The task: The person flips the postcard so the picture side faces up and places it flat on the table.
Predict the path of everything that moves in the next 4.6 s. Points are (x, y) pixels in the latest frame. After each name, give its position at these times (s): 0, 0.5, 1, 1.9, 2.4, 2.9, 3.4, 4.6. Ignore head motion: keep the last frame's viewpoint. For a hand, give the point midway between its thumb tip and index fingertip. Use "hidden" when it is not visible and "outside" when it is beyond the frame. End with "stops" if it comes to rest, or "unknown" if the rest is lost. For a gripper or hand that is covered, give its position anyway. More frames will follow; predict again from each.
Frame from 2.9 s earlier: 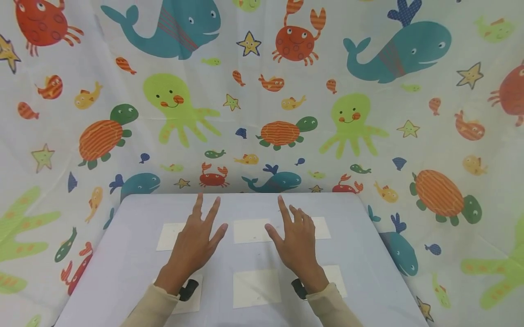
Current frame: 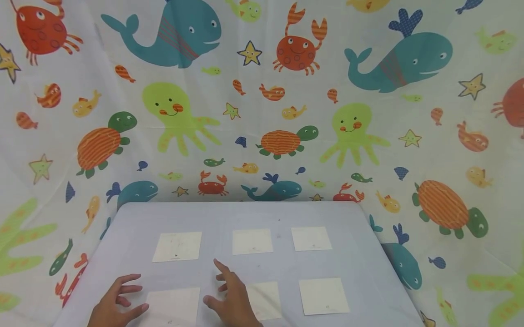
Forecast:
postcard, white back and red front with two lines of Chinese text: (172, 308) (172, 308) (172, 308) (162, 309) (164, 309) (162, 311) (163, 308) (153, 302)
left hand: (139, 294) (138, 305) (141, 307) (144, 307) (145, 309) (145, 310) (145, 310) (133, 300)
right hand: (203, 281) (195, 292) (190, 300) (187, 299) (186, 302) (183, 307) (187, 303) (190, 296)

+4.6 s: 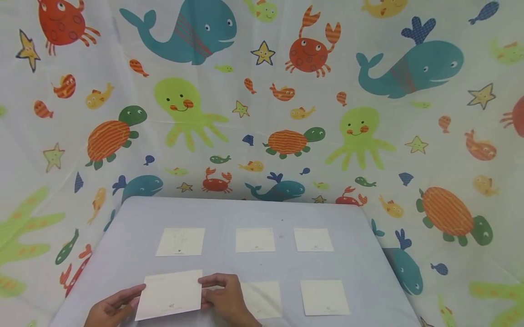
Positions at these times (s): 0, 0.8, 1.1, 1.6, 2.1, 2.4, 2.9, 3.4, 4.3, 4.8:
postcard, white back and red front with two lines of Chinese text: (170, 294) (172, 285) (175, 283) (172, 287) (173, 289) (173, 290) (173, 293) stops
left hand: (138, 293) (141, 290) (137, 284) (136, 289) (138, 296) (140, 298) (140, 303) (140, 304) (137, 300) (142, 281)
right hand: (195, 291) (197, 285) (198, 280) (194, 281) (194, 286) (193, 289) (192, 294) (192, 296) (193, 289) (192, 278)

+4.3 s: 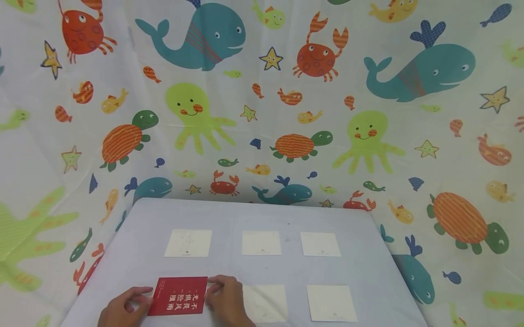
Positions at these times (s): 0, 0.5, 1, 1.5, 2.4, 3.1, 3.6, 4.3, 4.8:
left hand: (146, 299) (151, 280) (155, 273) (158, 265) (158, 253) (160, 245) (159, 246) (161, 241) (163, 242)
right hand: (200, 289) (199, 279) (200, 273) (199, 266) (197, 255) (205, 242) (206, 243) (204, 240) (201, 242)

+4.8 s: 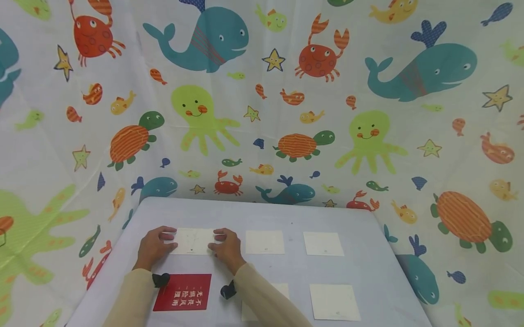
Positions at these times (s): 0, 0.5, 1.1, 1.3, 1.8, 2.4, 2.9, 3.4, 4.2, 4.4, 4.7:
left hand: (168, 240) (169, 240) (169, 241) (169, 241) (168, 240) (164, 238) (161, 236) (157, 245) (157, 238) stops

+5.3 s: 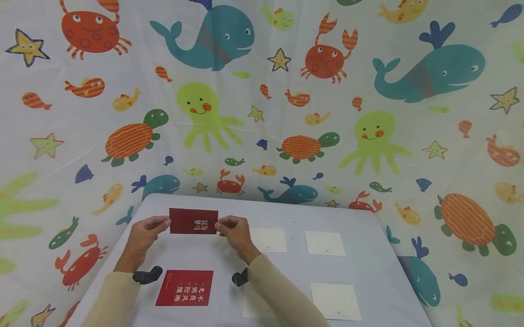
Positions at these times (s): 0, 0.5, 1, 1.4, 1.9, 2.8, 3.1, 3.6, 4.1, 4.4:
postcard, white back and red front with four large Chinese characters: (194, 222) (196, 222) (196, 224) (195, 228) (195, 225) (194, 230) stops
left hand: (164, 219) (165, 219) (168, 224) (168, 227) (170, 226) (168, 230) (169, 232) (169, 231) (181, 224) (193, 222)

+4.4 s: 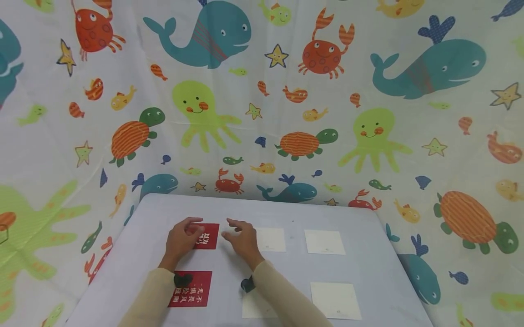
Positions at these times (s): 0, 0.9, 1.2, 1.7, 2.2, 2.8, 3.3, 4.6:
left hand: (195, 225) (224, 225) (230, 226) (239, 230) (242, 232) (245, 235) stops
right hand: (220, 226) (246, 224) (257, 225) (274, 229) (278, 232) stops

